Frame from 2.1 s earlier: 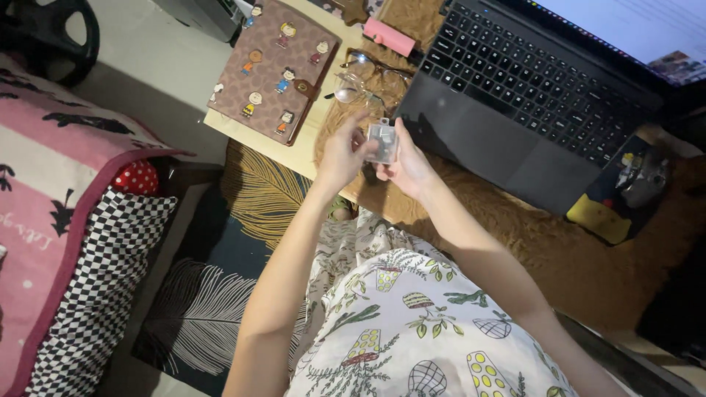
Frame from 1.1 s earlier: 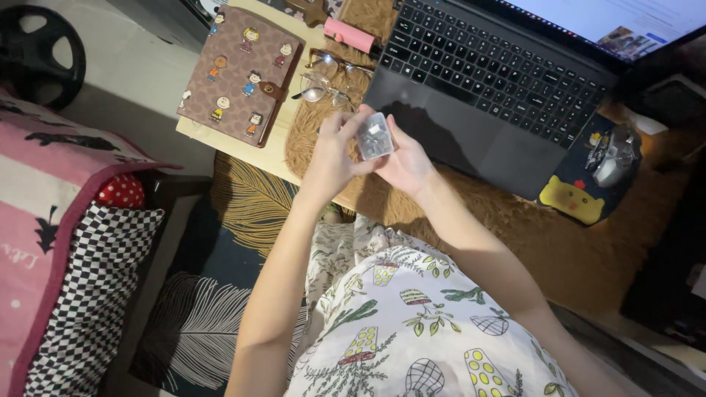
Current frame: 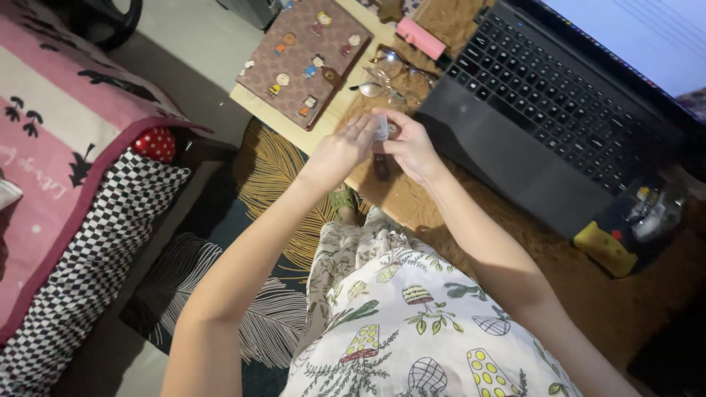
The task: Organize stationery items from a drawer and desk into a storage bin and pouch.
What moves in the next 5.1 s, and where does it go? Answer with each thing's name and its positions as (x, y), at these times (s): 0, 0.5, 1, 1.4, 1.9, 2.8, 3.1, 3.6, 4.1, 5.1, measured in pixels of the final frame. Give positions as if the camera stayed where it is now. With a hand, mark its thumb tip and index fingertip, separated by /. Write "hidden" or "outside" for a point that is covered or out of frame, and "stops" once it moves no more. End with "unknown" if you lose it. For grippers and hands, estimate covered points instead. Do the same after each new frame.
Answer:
small clear plastic staple box: (379, 128) (346, 130) (348, 130) (346, 127) (344, 118) stops
small black stapler: (381, 164) (381, 164) (378, 153) (377, 148) (386, 121) (380, 132) (379, 130) (387, 143) (387, 132) (381, 125)
left hand: (366, 148)/(368, 119) (326, 119)/(328, 105) (346, 130)/(344, 112) (347, 121)/(345, 110) (353, 141)/(350, 134) (348, 153)/(348, 145) (343, 145)/(341, 130) (337, 137)/(340, 133) (345, 125)/(346, 122) (350, 121)/(344, 113)
right hand: (377, 145)/(374, 112) (355, 144)/(349, 107) (372, 147)/(380, 120) (367, 154)/(382, 120) (396, 113)/(407, 110) (383, 125)/(406, 111) (384, 120)/(402, 109) (393, 135)/(408, 129) (398, 128)/(405, 126) (388, 126)/(406, 121)

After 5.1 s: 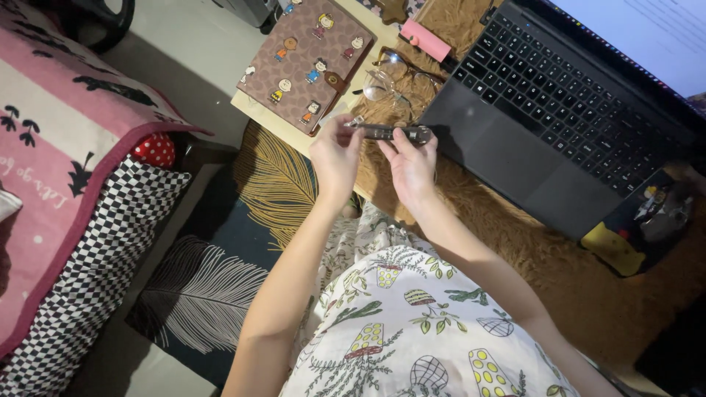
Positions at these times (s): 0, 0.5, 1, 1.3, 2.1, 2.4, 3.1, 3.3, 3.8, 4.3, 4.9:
small black stapler: (393, 133) (394, 134) (392, 134) (392, 137) (415, 138) (417, 133) (413, 130) (418, 128) (406, 125) (397, 128) (403, 125)
right hand: (398, 133)/(415, 126) (400, 132)/(413, 127) (398, 134)/(409, 128) (396, 136)/(412, 129) (421, 138)/(436, 127) (424, 133)/(442, 123) (423, 128)/(428, 125) (427, 129)/(438, 123) (412, 126)/(430, 120) (403, 131)/(421, 125) (409, 125)/(424, 120)

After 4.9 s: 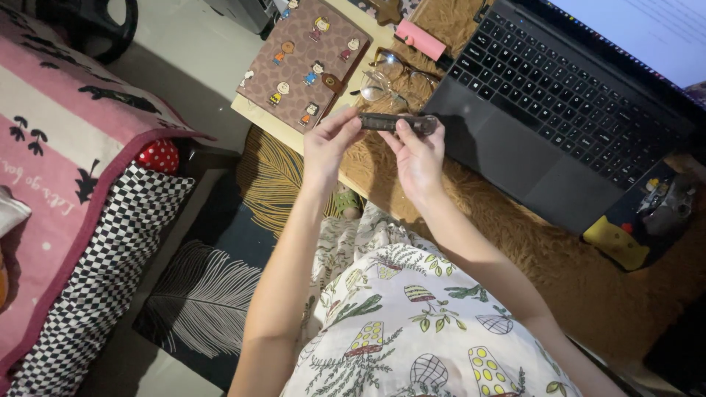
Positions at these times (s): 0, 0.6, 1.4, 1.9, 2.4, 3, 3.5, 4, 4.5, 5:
small clear plastic staple box: (351, 125) (351, 125) (351, 125) (351, 125) (351, 132) (353, 136) (352, 192) (285, 246) (295, 227) (305, 226)
small black stapler: (397, 124) (387, 143) (414, 139) (384, 163) (376, 141) (383, 148) (388, 154) stops
left hand: (352, 122)/(353, 111) (351, 143)/(348, 133) (384, 172)/(380, 158) (352, 148)/(350, 140) (357, 156)/(350, 137) (361, 148)/(343, 124) (344, 197)/(340, 176) (278, 242)/(286, 225) (294, 226)/(300, 215) (305, 228)/(308, 220)
right hand: (403, 123)/(418, 118) (388, 141)/(408, 136) (417, 131)/(445, 119) (378, 156)/(383, 137) (378, 146)/(376, 129) (376, 147)/(376, 135) (359, 198)/(356, 174) (295, 244)/(299, 242) (328, 206)/(336, 197) (345, 200)/(353, 178)

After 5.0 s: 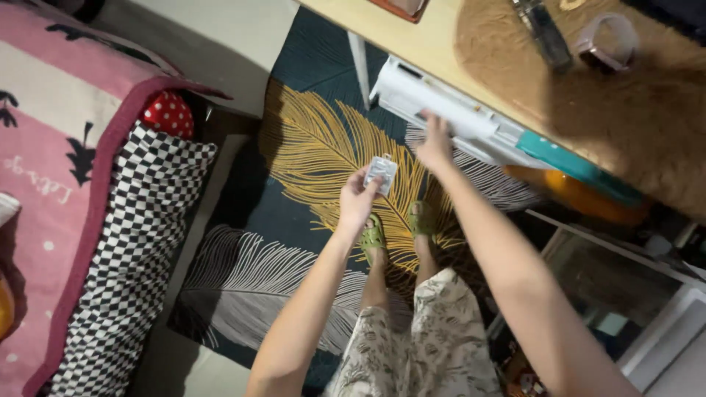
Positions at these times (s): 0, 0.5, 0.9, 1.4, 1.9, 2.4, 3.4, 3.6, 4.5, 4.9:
small clear plastic staple box: (381, 175) (427, 135) (437, 140) hidden hidden hidden hidden hidden hidden hidden
small black stapler: (543, 33) (543, 33) (543, 33) (536, 30) (442, 125) (431, 128) hidden hidden hidden hidden
white plastic drawer: (432, 107) (415, 131) (414, 129) (404, 122) (413, 121) (410, 118) (502, 133) stops
left hand: (379, 178)/(378, 169) (413, 135)/(424, 115) (426, 143)/(436, 129) (530, 53)/(565, 1) (438, 136)/(447, 113) (422, 129)/(429, 114) (420, 111)/(420, 91) (431, 127)/(432, 111) (459, 185)/(464, 175) (559, 165)/(565, 156)
right hand: (415, 142)/(425, 111) (385, 171)/(388, 153) (388, 179)/(384, 170) (401, 180)/(404, 166) (438, 169)/(436, 151) (434, 162)/(435, 158) (483, 122)/(473, 113) (496, 143)/(495, 133) (548, 188)/(545, 184) (596, 219)/(595, 213)

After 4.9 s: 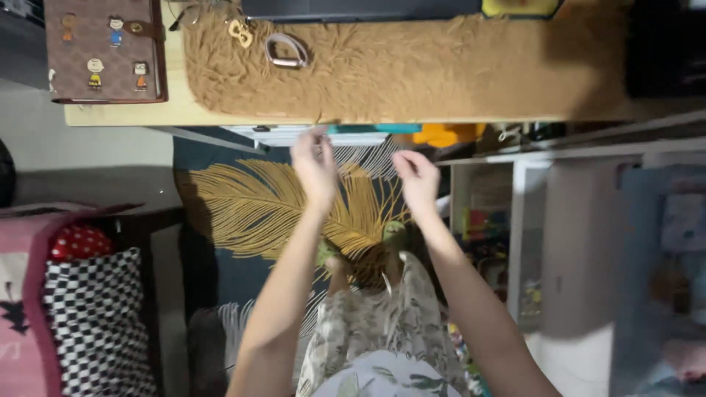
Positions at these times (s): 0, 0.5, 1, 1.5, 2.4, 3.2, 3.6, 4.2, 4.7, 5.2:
left hand: (325, 139)/(324, 131) (290, 108)/(287, 99) (293, 113)/(291, 108) (272, 113)/(270, 115) (272, 113)/(273, 112) (274, 112)/(273, 112) (278, 115)/(272, 93) (279, 117)/(275, 95) (380, 172)/(389, 155) (417, 170)/(421, 163)
right hand: (397, 159)/(397, 155) (306, 111)/(303, 100) (304, 114)/(296, 98) (289, 109)/(289, 99) (309, 107)/(311, 104) (300, 100)/(303, 99) (301, 103)/(308, 104) (347, 114)/(352, 112) (446, 173)/(443, 170) (444, 158)/(439, 157)

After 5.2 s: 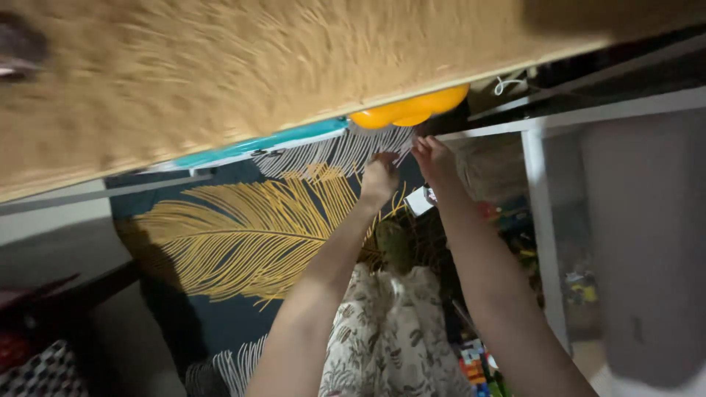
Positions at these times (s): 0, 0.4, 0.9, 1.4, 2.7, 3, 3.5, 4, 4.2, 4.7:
left hand: (391, 167)/(394, 156) (392, 157)/(392, 140) (380, 139)/(372, 121) (384, 176)/(387, 155) outside outside outside unknown
right hand: (429, 135)/(424, 135) (430, 114)/(432, 124) (444, 94)/(439, 91) (393, 153)/(394, 151) outside outside outside outside outside outside

